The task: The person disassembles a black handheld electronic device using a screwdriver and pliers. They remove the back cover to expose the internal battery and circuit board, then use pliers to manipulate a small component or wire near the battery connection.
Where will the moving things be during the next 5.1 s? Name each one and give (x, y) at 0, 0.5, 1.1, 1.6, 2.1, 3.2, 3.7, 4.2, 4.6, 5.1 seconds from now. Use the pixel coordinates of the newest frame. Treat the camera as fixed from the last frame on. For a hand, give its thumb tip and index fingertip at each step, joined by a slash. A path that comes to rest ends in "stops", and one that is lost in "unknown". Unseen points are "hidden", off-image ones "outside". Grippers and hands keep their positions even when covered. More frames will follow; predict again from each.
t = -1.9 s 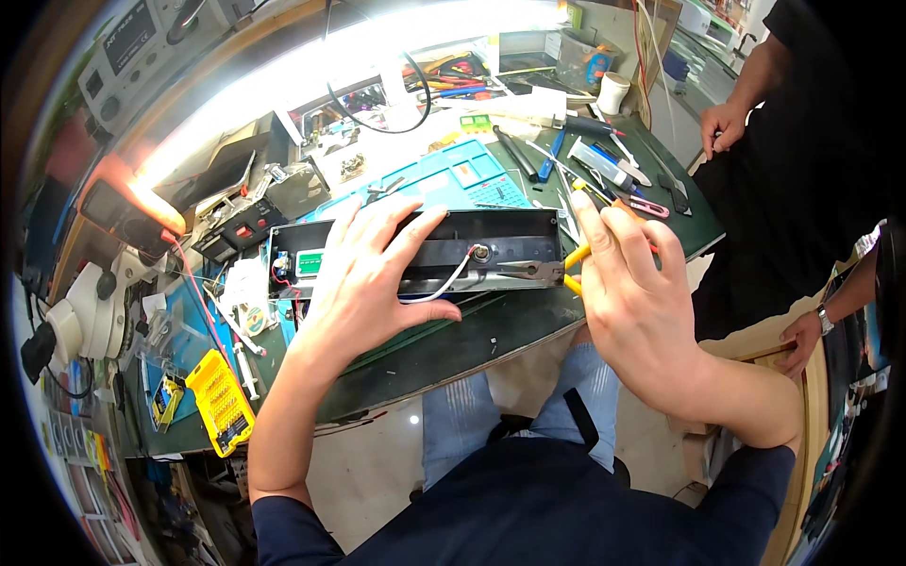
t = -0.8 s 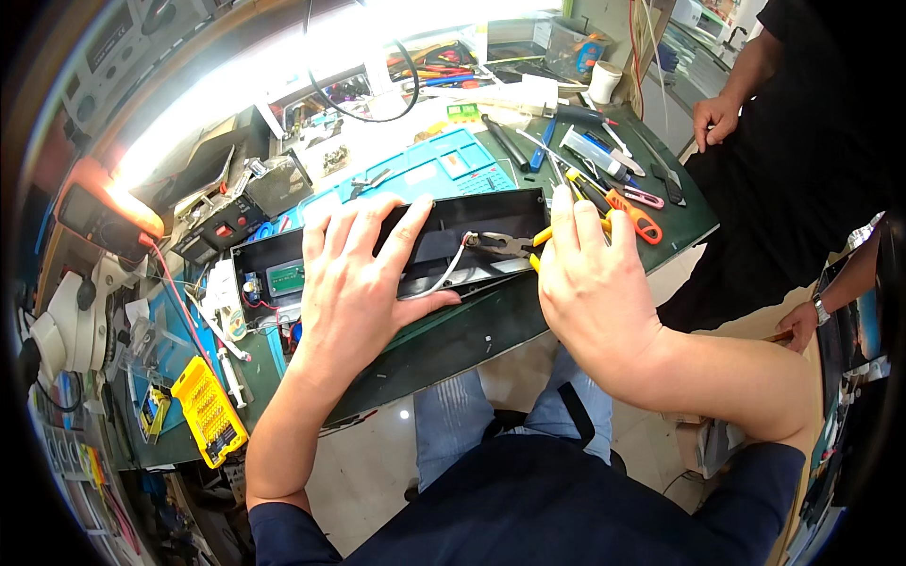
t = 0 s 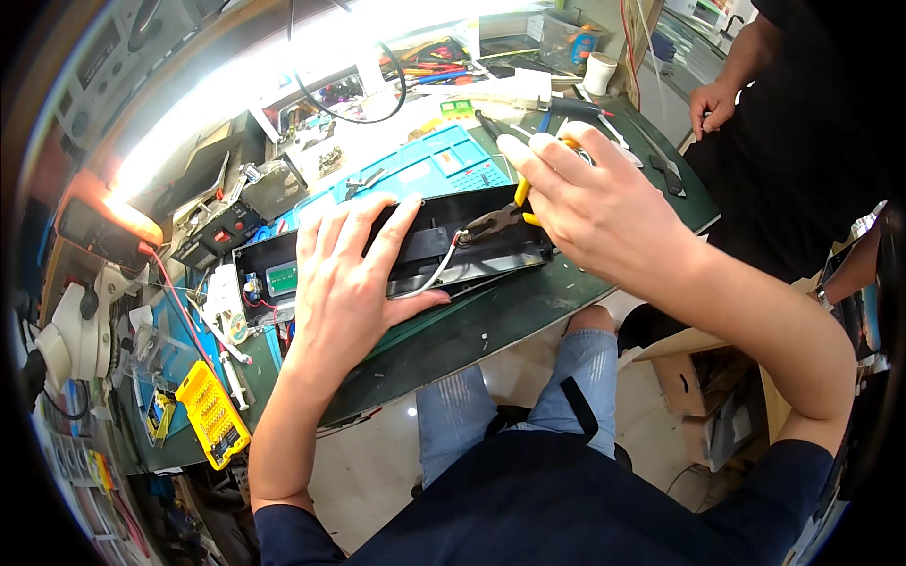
yellow-handled pliers: (521, 211) (529, 236) (523, 242) (521, 230) (517, 224) (520, 239) (518, 243) (513, 242) (509, 242) (509, 213)
left hand: (434, 295)/(411, 200) (449, 297)/(438, 206) (439, 252)/(445, 235) (436, 250)/(443, 234) (438, 248)/(445, 230) (442, 239)/(445, 224) stops
right hand: (555, 214)/(545, 186) (564, 257)/(565, 227) (556, 264)/(559, 235) (559, 248)/(556, 212) (566, 240)/(563, 207) (559, 293)/(557, 250) (553, 316)/(556, 280) (553, 320)/(552, 279) (552, 311)/(549, 274) (559, 239)/(554, 209)

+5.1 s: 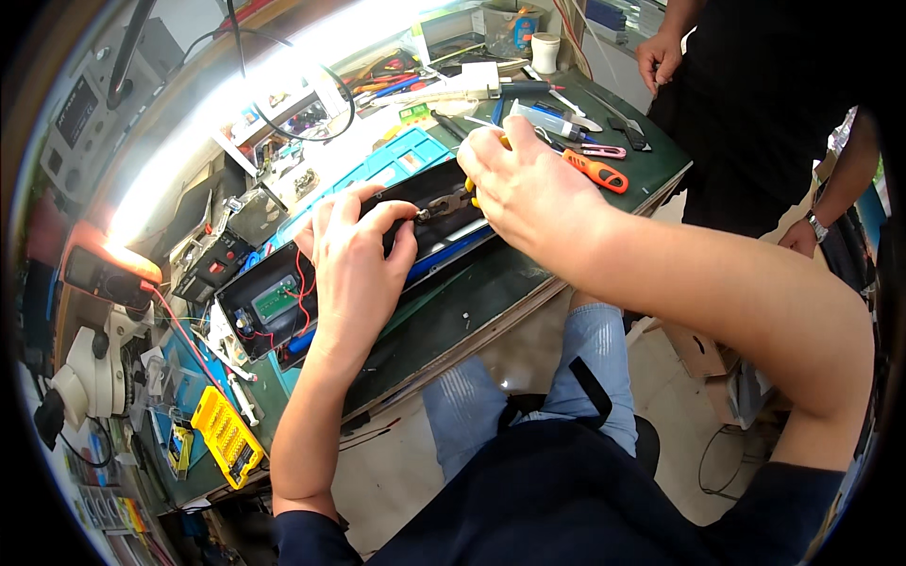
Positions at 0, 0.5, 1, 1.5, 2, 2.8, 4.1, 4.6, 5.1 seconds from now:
yellow-handled pliers: (471, 195) (481, 216) (472, 190) (481, 214) (480, 213) (476, 218) (473, 223) (472, 230) (464, 224)
right hand: (524, 210)/(515, 184) (535, 265)/(530, 237) (516, 196)/(510, 173) (534, 263)/(527, 236) (534, 246)/(528, 223) (532, 241)/(527, 217) (525, 288)/(522, 258) (524, 308)/(514, 268) (530, 296)/(517, 267)

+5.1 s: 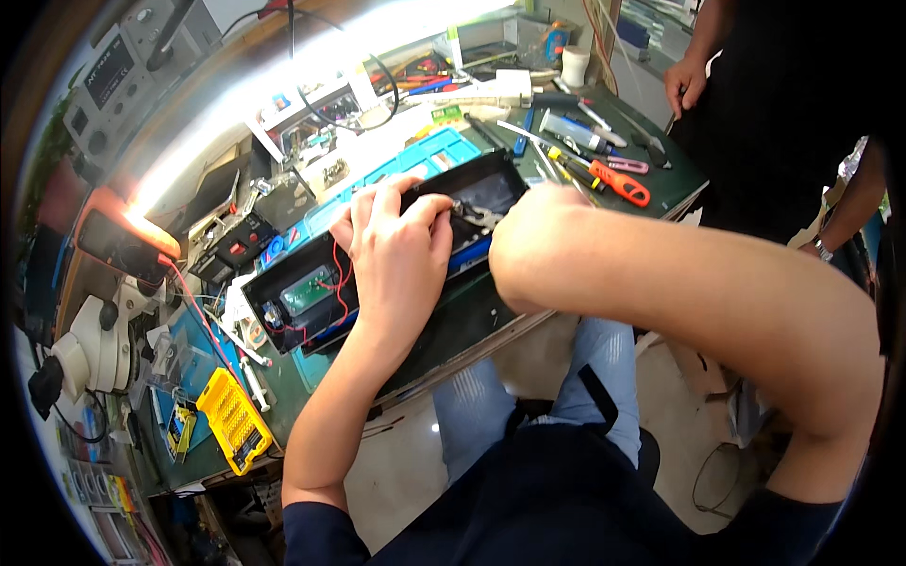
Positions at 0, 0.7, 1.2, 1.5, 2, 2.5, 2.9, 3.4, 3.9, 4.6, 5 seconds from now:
right hand: (557, 296)/(544, 269) (541, 330)/(532, 277) (558, 273)/(556, 253) (556, 288)/(553, 264) (561, 293)/(549, 254) (549, 297)/(544, 264) (537, 286)/(538, 260) (544, 292)/(542, 263) (556, 257)/(550, 232) (556, 269)/(553, 245) (567, 307)/(539, 259)

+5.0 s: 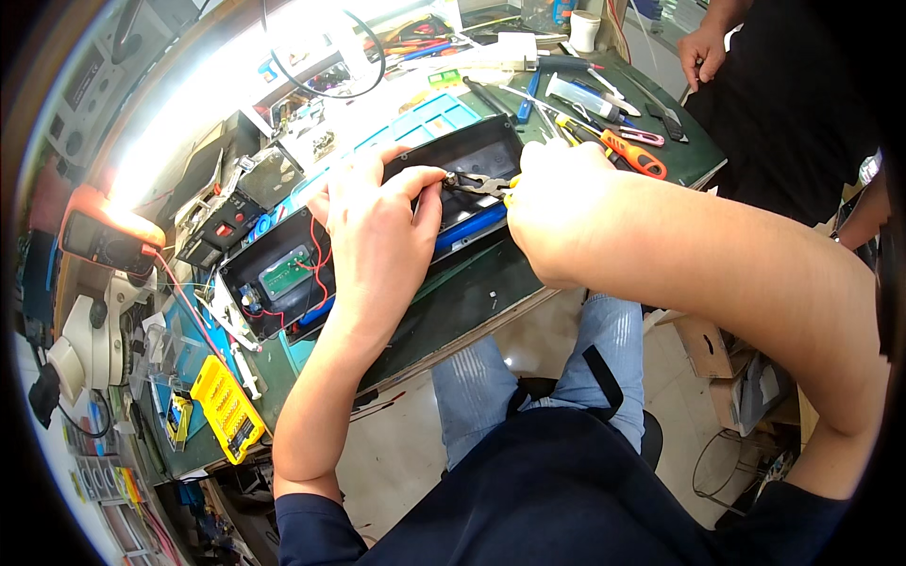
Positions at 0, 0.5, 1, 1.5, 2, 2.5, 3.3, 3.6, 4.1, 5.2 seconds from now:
black plastic device casing: (371, 219) (369, 220) (369, 219) (369, 219) (371, 218) (370, 219) (370, 219) (370, 220) (370, 219) (402, 213)
yellow-handled pliers: (508, 190) (511, 169) (515, 185) (510, 155) (507, 199) (518, 182) (513, 199) (509, 196) (510, 193) (576, 165)
right hand: (574, 290)/(544, 235) (560, 199)/(555, 175) (562, 237)/(561, 211) (555, 168)/(541, 143) (557, 272)/(560, 247) (561, 236)/(561, 210) (555, 264)/(565, 241) (554, 255)/(559, 225) (557, 247)/(558, 222) (562, 182)/(579, 158)

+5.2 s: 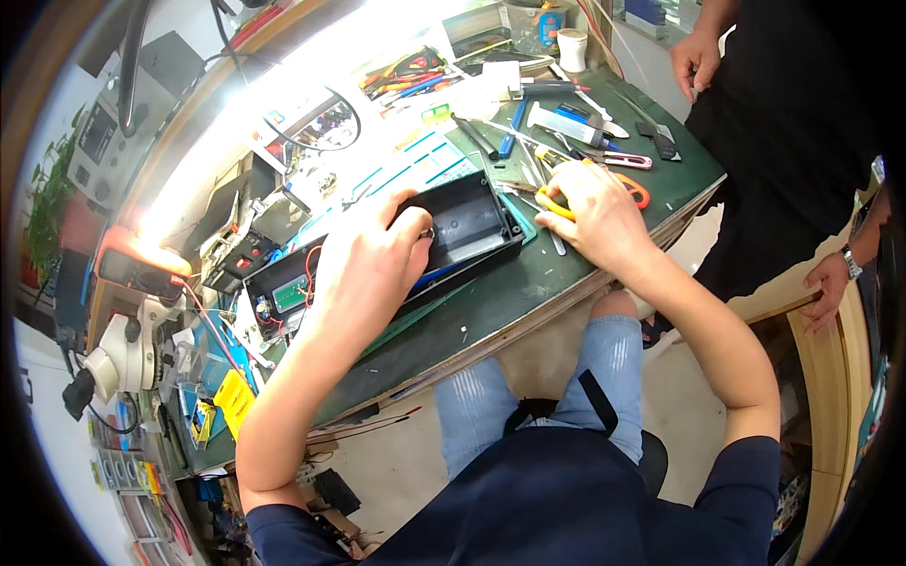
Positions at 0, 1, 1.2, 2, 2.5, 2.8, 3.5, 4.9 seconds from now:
black plastic device casing: (382, 258) (384, 251) (386, 251) (380, 253) (375, 257) (378, 253) (377, 262) (363, 264)
yellow-handled pliers: (552, 200) (552, 188) (552, 188) (542, 198) (539, 197) (538, 196) (545, 169) (493, 214)
left hand: (420, 245)/(420, 228) (409, 259)/(409, 239) (406, 258)/(410, 241) (407, 256)/(408, 240) (411, 253)/(406, 240) (410, 254)/(407, 237) (422, 290)/(403, 205) (441, 282)/(409, 198)
right hand: (544, 216)/(560, 190) (467, 272)/(463, 209) (467, 275)/(462, 211) (548, 221)/(545, 186) (544, 221)/(542, 187) (541, 223)/(540, 189) (546, 186)/(555, 165) (508, 215)/(501, 187)

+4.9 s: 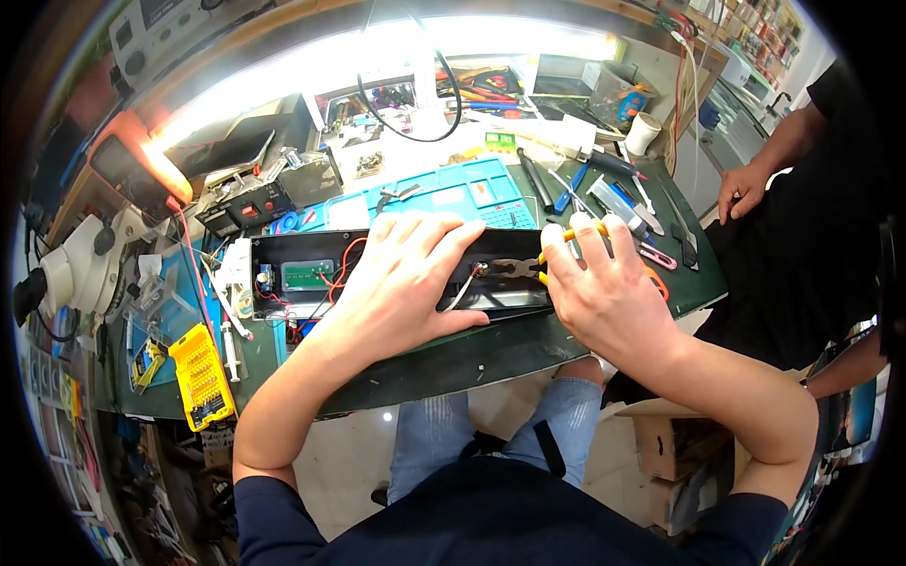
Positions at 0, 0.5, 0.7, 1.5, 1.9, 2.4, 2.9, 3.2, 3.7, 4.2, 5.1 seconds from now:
yellow-handled pliers: (542, 267) (542, 259) (549, 278) (532, 285) (536, 279) (535, 270) (530, 269) (526, 266) (527, 252) (526, 279) (524, 281)
left hand: (474, 315)/(480, 224) (477, 313)/(473, 222) (477, 309)/(472, 218) (479, 304)/(473, 212) (478, 303)/(473, 213) (472, 298)/(468, 212) (470, 299)/(471, 212) (470, 298)/(467, 214) (474, 297)/(471, 212) (468, 298)/(471, 210) (477, 294)/(470, 206)
right hand: (560, 276)/(563, 248) (563, 271)/(562, 245) (564, 303)/(570, 271) (550, 329)/(561, 307) (553, 315)/(564, 285) (559, 307)/(566, 279) (555, 309)/(559, 276) (552, 312)/(557, 282) (557, 281)/(561, 255) (553, 343)/(561, 315) (536, 355)/(548, 326)

